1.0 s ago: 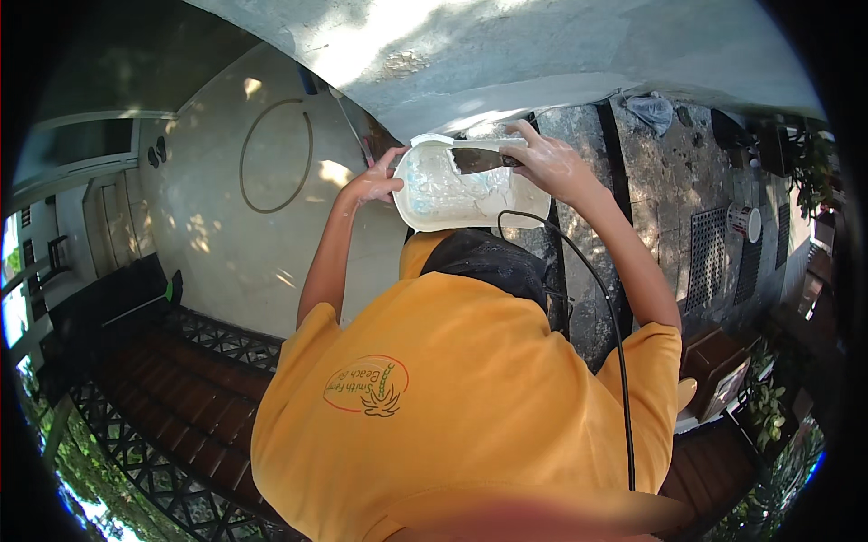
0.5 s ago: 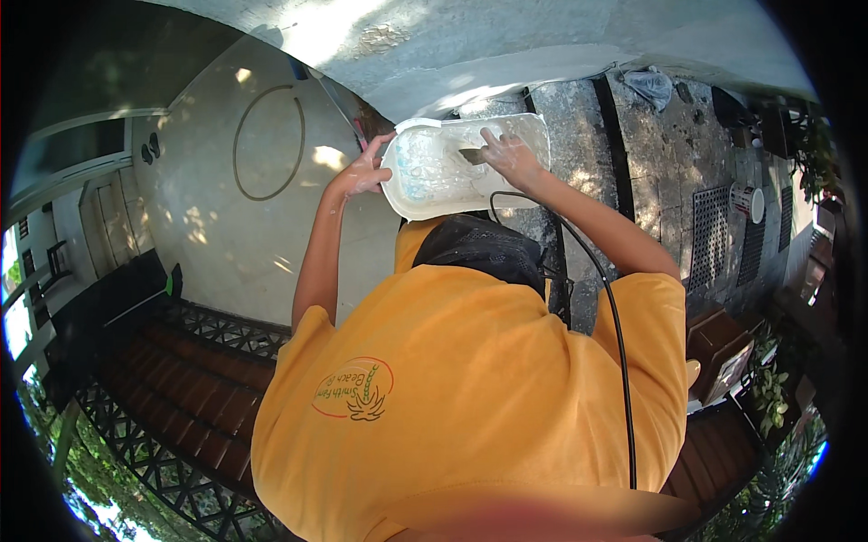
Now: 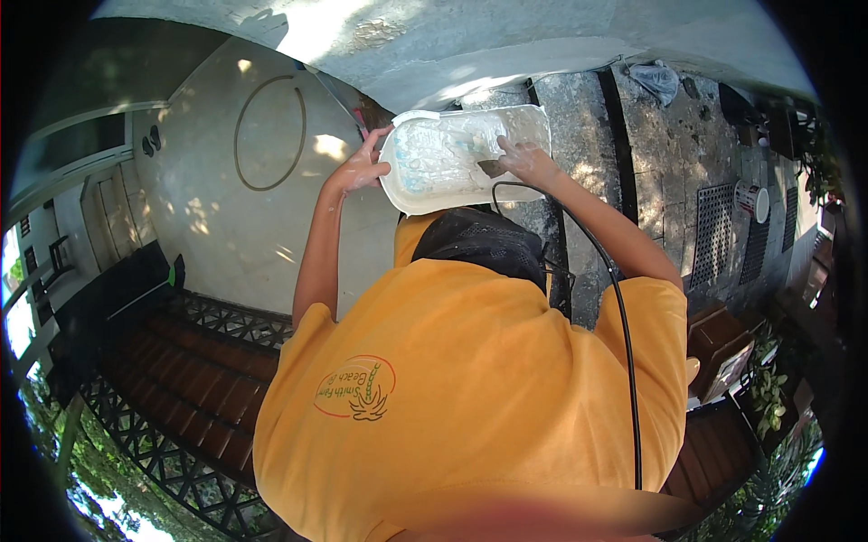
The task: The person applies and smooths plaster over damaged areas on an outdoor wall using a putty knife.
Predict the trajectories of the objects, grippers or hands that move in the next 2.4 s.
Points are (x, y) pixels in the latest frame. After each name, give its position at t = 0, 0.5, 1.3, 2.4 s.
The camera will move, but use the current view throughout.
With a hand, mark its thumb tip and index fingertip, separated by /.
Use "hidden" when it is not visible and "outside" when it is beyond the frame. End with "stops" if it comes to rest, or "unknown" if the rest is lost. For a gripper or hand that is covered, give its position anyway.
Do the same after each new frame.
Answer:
putty knife: (498, 167) (494, 169) (515, 149) outside
right hand: (512, 164)/(509, 163) (513, 168)/(509, 163) (534, 166)/(531, 143) outside

